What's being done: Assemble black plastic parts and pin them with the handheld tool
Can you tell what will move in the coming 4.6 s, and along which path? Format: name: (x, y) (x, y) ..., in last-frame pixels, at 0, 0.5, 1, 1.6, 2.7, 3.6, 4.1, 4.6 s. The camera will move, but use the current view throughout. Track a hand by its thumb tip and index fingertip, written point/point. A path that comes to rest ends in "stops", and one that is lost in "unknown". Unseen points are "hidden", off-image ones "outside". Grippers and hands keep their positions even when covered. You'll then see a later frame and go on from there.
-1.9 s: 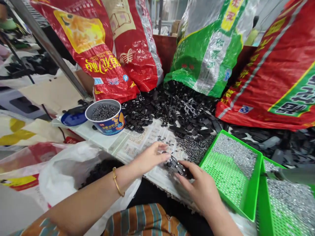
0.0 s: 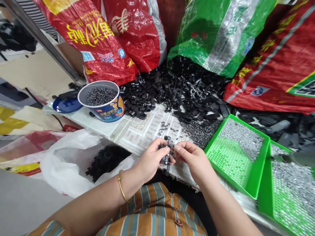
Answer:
black plastic linkage with round knobs: (168, 154) (169, 155) (170, 158) (169, 161) (164, 144) (171, 140) stops
left hand: (171, 148)/(169, 147) (171, 150)/(171, 148) (173, 151)/(172, 149) (174, 154)/(173, 153) (167, 142)/(166, 144) (178, 146)/(177, 143) (175, 145)/(175, 144) (175, 149)/(177, 146)
right hand: (175, 146)/(176, 151) (174, 145)/(177, 150) (176, 149)/(177, 152) (175, 153)/(177, 155) (190, 131)/(189, 133) (180, 146)/(180, 147) (178, 148)/(180, 154) (175, 147)/(179, 152)

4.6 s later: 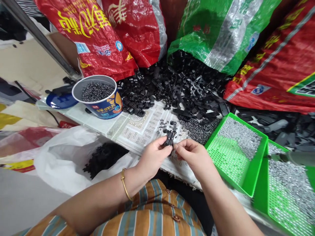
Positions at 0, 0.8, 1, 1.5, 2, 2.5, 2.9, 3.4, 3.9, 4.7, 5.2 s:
black plastic linkage with round knobs: (170, 136) (183, 149) (193, 146) (189, 154) (191, 158) (198, 162) (206, 152) (196, 155) (195, 160) (194, 158) (192, 160)
black plastic housing shell: hidden hidden hidden hidden hidden hidden (182, 141) (183, 150) (180, 149) (181, 150) (178, 146)
left hand: (173, 147)/(175, 144) (181, 154)/(186, 154) (173, 138)/(174, 135) (166, 103)/(167, 103) (189, 110)/(189, 112) (200, 101)/(202, 102) (189, 134)/(192, 128) (187, 145)/(187, 138) (183, 146)/(187, 142) (181, 142)/(183, 142) (178, 143)/(176, 136)
right hand: (173, 145)/(177, 150) (186, 139)/(180, 136) (188, 139)/(186, 140) (188, 148)/(183, 150) (188, 153)/(183, 155) (198, 156)/(191, 157) (204, 141)/(200, 141) (195, 143)/(193, 143) (194, 148)/(192, 147) stops

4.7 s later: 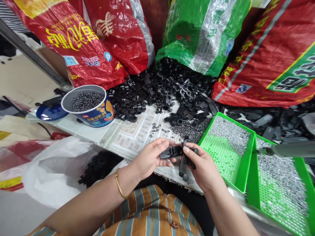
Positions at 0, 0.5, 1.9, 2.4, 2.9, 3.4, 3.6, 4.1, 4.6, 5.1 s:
black plastic linkage with round knobs: (184, 159) (182, 161) (172, 155) (178, 155) (177, 154) (178, 150) (179, 149) stops
black plastic housing shell: (171, 152) (168, 149) (166, 149) (171, 152) (171, 150) (172, 148) (172, 147) stops
left hand: (170, 145)/(173, 144) (168, 146)/(167, 139) (171, 148)/(174, 145) (174, 147)/(176, 145) (173, 145)/(175, 144) (175, 143)/(178, 143) (175, 142)/(178, 143) (176, 141)/(178, 140) stops
right hand: (185, 148)/(185, 146) (183, 148)/(184, 148) (171, 149)/(173, 146) (176, 148)/(177, 145) (176, 147)/(178, 144) (178, 145)/(180, 143) stops

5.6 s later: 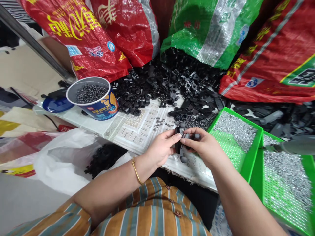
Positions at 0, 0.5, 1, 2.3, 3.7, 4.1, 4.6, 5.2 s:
black plastic linkage with round knobs: (184, 142) (181, 144) (182, 143) (177, 138) (167, 129) (170, 132) (170, 132) (166, 128)
black plastic housing shell: (178, 140) (177, 141) (178, 143) (173, 134) hidden hidden hidden hidden
flat black plastic cover plate: hidden hidden hidden (196, 124) (169, 136) (169, 138) (169, 137) (170, 140)
left hand: (183, 136)/(185, 133) (180, 135)/(181, 134) (185, 145)/(187, 138) (180, 135)/(175, 126) (168, 133)/(163, 127) (169, 134)/(163, 129) (166, 134)/(166, 129) (167, 132)/(166, 133)
right hand: (181, 139)/(184, 134) (181, 139)/(186, 136) (181, 139)/(187, 134) (207, 118)/(205, 117) (177, 139)/(180, 143) (178, 140)/(181, 147) (182, 137)/(179, 139) (186, 147)/(178, 141)

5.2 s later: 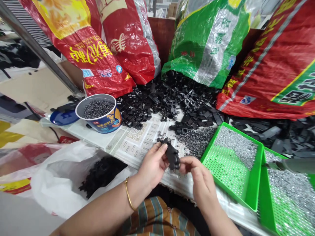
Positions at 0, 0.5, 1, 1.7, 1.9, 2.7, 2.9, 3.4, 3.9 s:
black plastic linkage with round knobs: (167, 144) (175, 160) (179, 157) (176, 161) (179, 160) hidden hidden hidden hidden
flat black plastic cover plate: (172, 156) (180, 170) (179, 166) (181, 171) (178, 170) (192, 177) (193, 176) (193, 172) (193, 171)
grey electric screwdriver: (298, 165) (298, 165) (298, 165) (298, 165) (298, 165) (298, 165) outside outside outside
left hand: (168, 147)/(167, 148) (172, 157)/(176, 161) (170, 163)/(169, 158) (174, 168)/(172, 169) (172, 168)/(169, 168) (195, 177)/(190, 178) (197, 173)/(193, 174) (196, 169)/(192, 170) (195, 169)/(193, 171)
right hand: (187, 163)/(180, 157) (189, 172)/(190, 167) (188, 171)/(190, 165) (191, 173)/(192, 169) (190, 174)/(189, 169) (281, 174)/(306, 165) outside outside/(314, 170) (304, 166)/(280, 156)

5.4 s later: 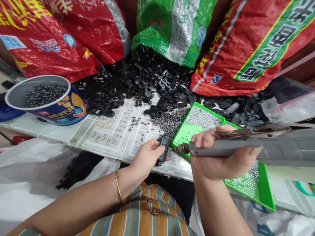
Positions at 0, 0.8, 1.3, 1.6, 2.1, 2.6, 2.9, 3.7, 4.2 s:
flat black plastic cover plate: (163, 149) (163, 151) (162, 151) (164, 151) (161, 158) stops
grey electric screwdriver: (261, 146) (236, 145) (230, 148) (279, 152) (268, 136) (260, 135) (274, 136) (250, 128) (256, 144)
right hand: (261, 144)/(223, 130) (212, 144)/(196, 141) (207, 154)/(189, 142) (297, 160)/(249, 134) (243, 133)/(229, 125) (240, 132)/(226, 126) (251, 134)/(233, 125) (233, 126)/(221, 121) (253, 140)/(217, 129)

